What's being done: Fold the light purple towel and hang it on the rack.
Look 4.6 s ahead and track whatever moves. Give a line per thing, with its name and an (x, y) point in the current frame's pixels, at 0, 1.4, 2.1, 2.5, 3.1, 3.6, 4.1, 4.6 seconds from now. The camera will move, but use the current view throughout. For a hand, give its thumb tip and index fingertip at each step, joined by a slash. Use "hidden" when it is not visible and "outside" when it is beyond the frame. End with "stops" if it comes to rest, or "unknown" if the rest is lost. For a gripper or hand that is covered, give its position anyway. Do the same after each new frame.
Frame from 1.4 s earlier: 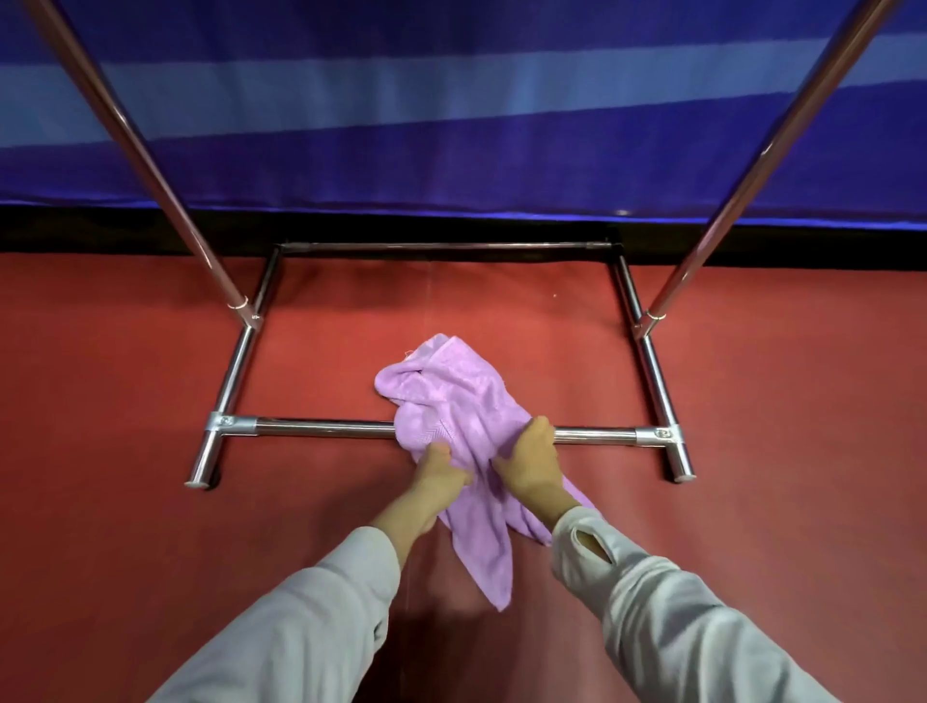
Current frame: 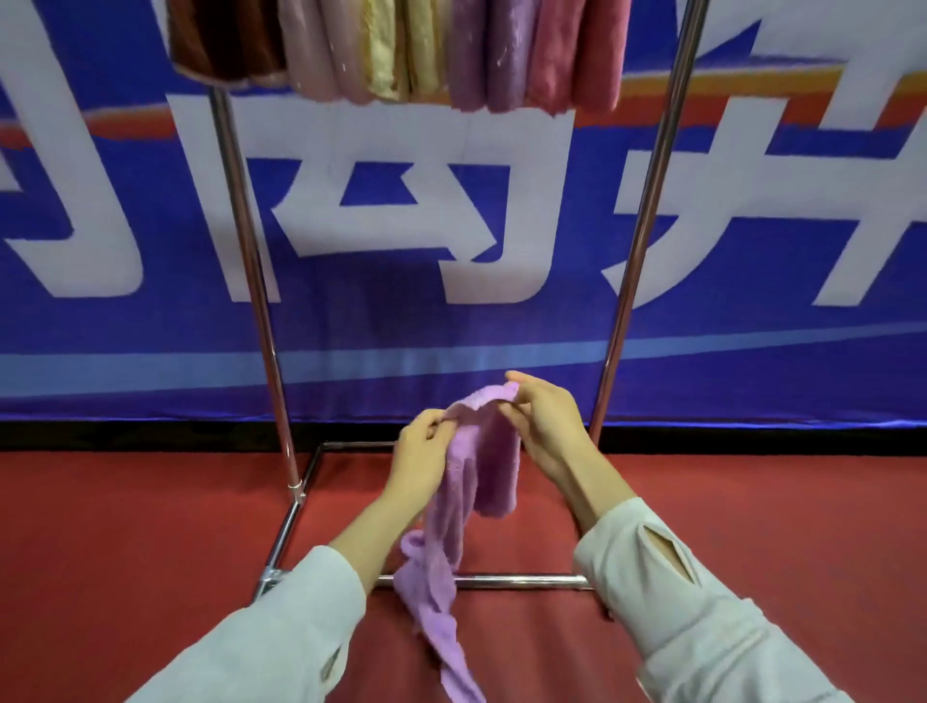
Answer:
light purple towel: (461, 493) (507, 523) (515, 493) (512, 528) (518, 491) (513, 525) (518, 518) (517, 498)
left hand: (453, 419)/(460, 422) (519, 392)/(513, 404) (505, 372)/(520, 380) (526, 410)/(524, 423) (502, 372)/(512, 371) (520, 421)/(510, 434) (510, 383)/(516, 391) (480, 408)/(481, 422)
right hand: (510, 400)/(501, 378) (530, 379)/(537, 403) (509, 417)/(518, 382) (543, 367)/(545, 391) (527, 393)/(534, 381) (576, 348)/(567, 369) (515, 419)/(523, 400) (622, 347)/(624, 367)

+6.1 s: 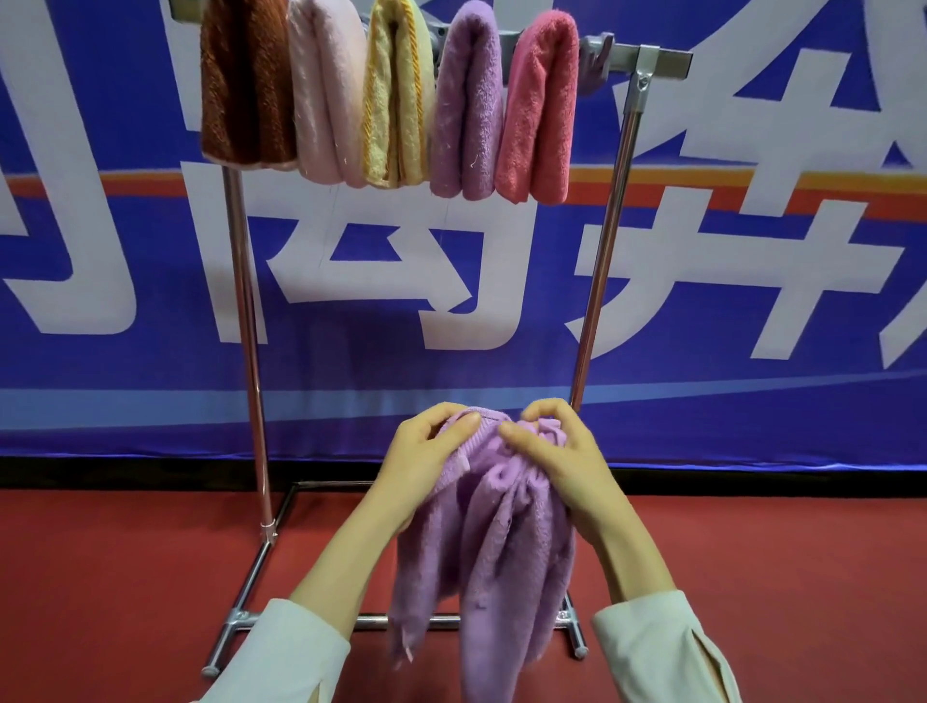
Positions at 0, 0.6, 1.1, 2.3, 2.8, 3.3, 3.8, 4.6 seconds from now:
light purple towel: (490, 536) (511, 527) (488, 578) (459, 571) (478, 565) (458, 533) (439, 533) (447, 524)
left hand: (477, 417)/(490, 421) (461, 430)/(469, 431) (464, 419)/(476, 419) (483, 419)/(497, 424) (485, 420)/(504, 428) (373, 377)/(392, 393) (291, 391)/(311, 406) (305, 394)/(324, 407)
right hand: (495, 429)/(517, 427) (529, 413)/(529, 425) (540, 450)/(541, 441) (484, 437)/(488, 444) (489, 430)/(501, 440) (508, 430)/(545, 463) (525, 487)/(584, 500) (595, 442)/(589, 443)

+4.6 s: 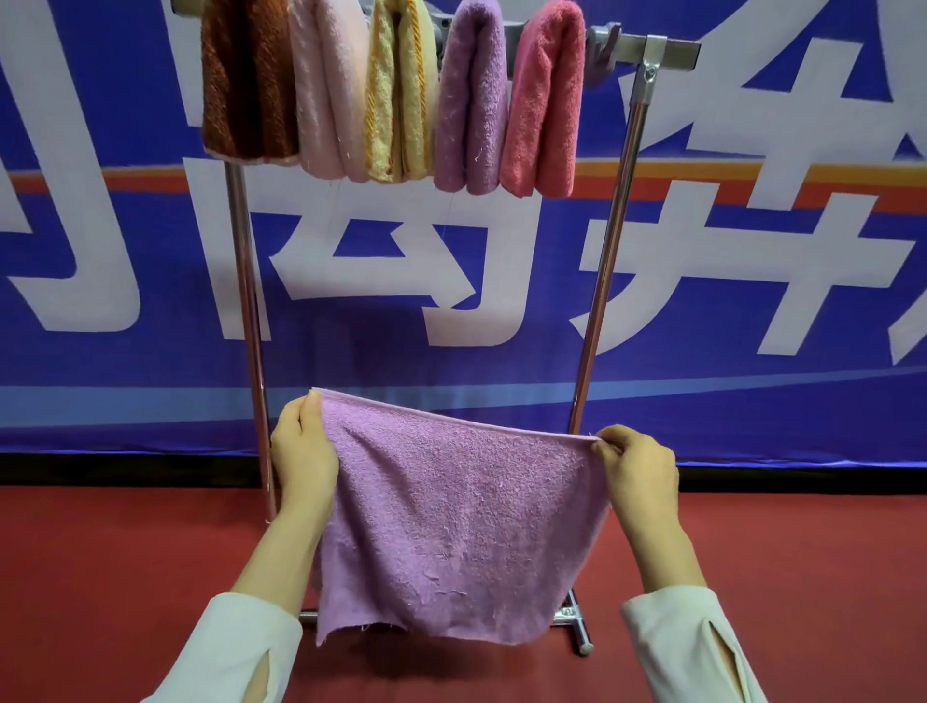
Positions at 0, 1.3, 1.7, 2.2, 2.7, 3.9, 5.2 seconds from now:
light purple towel: (452, 522) (474, 570) (473, 534) (476, 556) (473, 546) (429, 524) (431, 547)
left hand: (309, 391)/(327, 404) (468, 412)/(480, 427) (468, 411)/(482, 416) (478, 419)/(493, 421) (480, 425)/(496, 421) (390, 395)/(410, 392) (462, 410)/(428, 404)
right hand: (601, 439)/(595, 440) (508, 430)/(497, 428) (493, 428)/(489, 429) (489, 420)/(488, 437) (481, 428)/(486, 435) (506, 464)/(518, 468) (500, 462)/(481, 434)

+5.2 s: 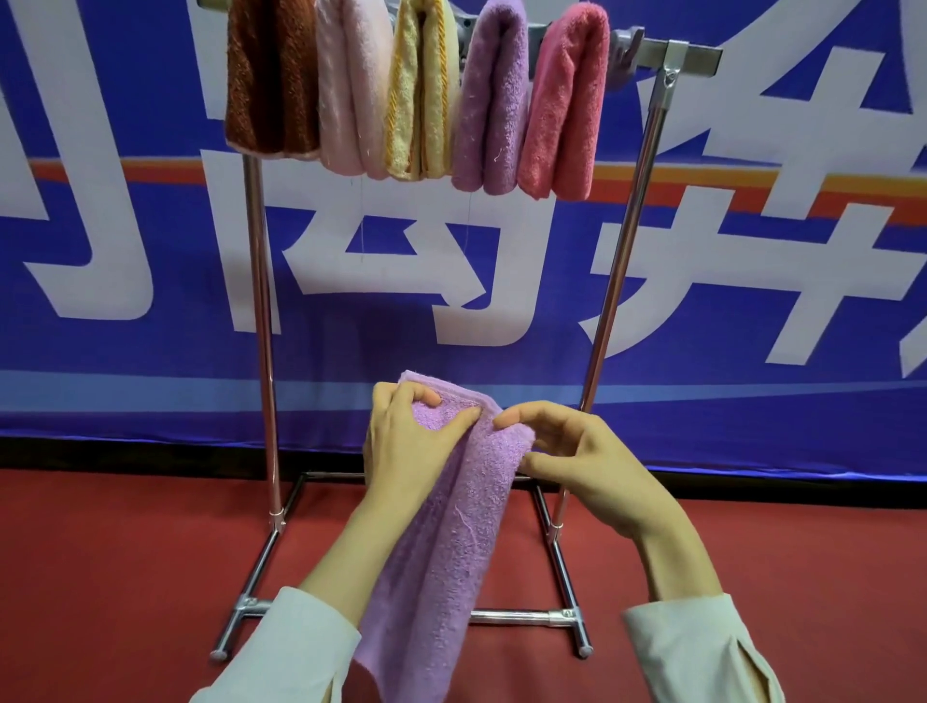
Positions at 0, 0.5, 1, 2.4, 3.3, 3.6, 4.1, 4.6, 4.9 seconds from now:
light purple towel: (442, 544) (482, 551) (496, 545) (491, 511) (503, 496) (478, 477) (477, 487) (476, 484) (501, 477)
left hand: (474, 409)/(441, 402) (491, 425)/(482, 416) (519, 453)/(489, 417) (492, 415)/(471, 370) (493, 502)/(498, 487) (483, 440)/(500, 420) (481, 428)/(486, 424) (487, 435)/(460, 384) (465, 387)/(440, 385)
right hand: (513, 461)/(495, 433) (492, 430)/(508, 432) (501, 426)/(515, 423) (522, 420)/(502, 396) (587, 386)/(566, 381) (582, 423)/(565, 412) (511, 434)/(510, 407) (490, 456)/(500, 437) (517, 417)/(509, 401)

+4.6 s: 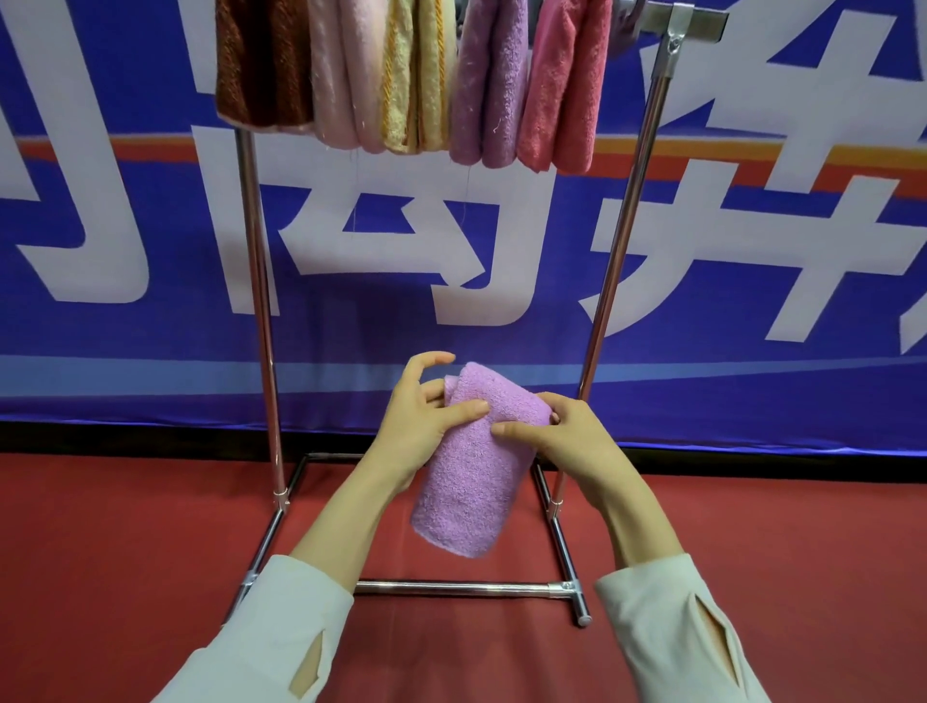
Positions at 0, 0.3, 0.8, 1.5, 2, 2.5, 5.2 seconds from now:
light purple towel: (478, 458) (502, 451) (518, 458) (487, 439) (508, 445) (514, 459) (637, 88)
left hand: (488, 410)/(461, 360) (466, 361)/(440, 362) (524, 444)/(529, 456) (490, 410)/(507, 429) (482, 476)/(495, 422) (510, 406)/(515, 431) unknown
right hand: (491, 430)/(501, 413) (518, 392)/(510, 376) (550, 390)/(547, 404) (493, 416)/(534, 394) (555, 383)/(541, 394) (529, 401)/(531, 380) (647, 16)/(648, 38)

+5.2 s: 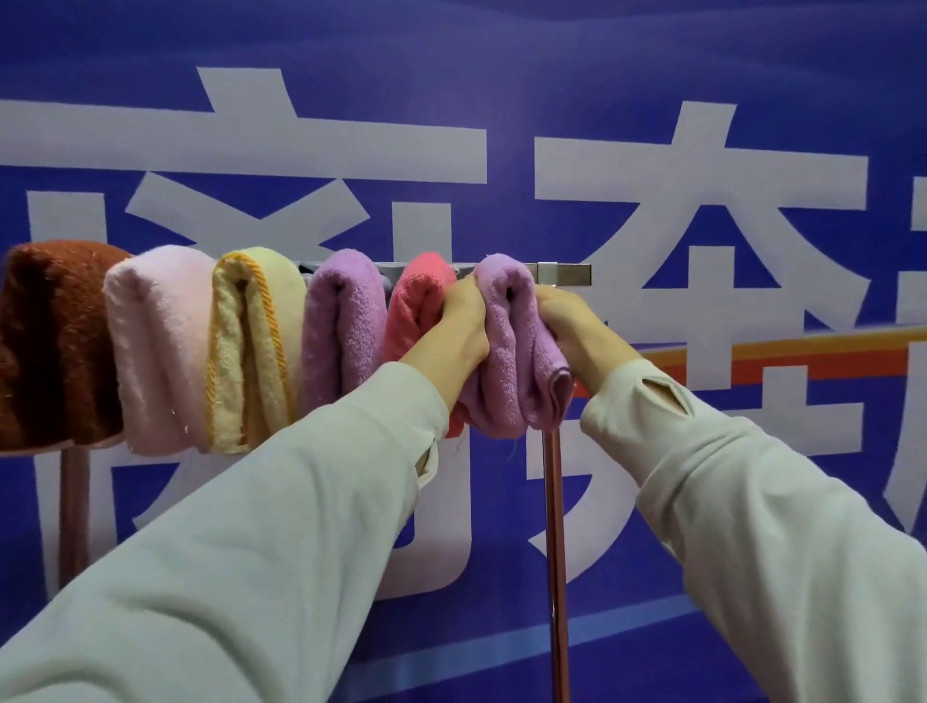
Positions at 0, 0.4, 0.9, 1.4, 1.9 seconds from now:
light purple towel: (513, 348) (510, 344) (501, 330) stops
right hand: (504, 285)/(509, 305) (553, 354)/(554, 340) (500, 368)/(526, 305) (501, 382)/(500, 340) (502, 421)/(490, 377)

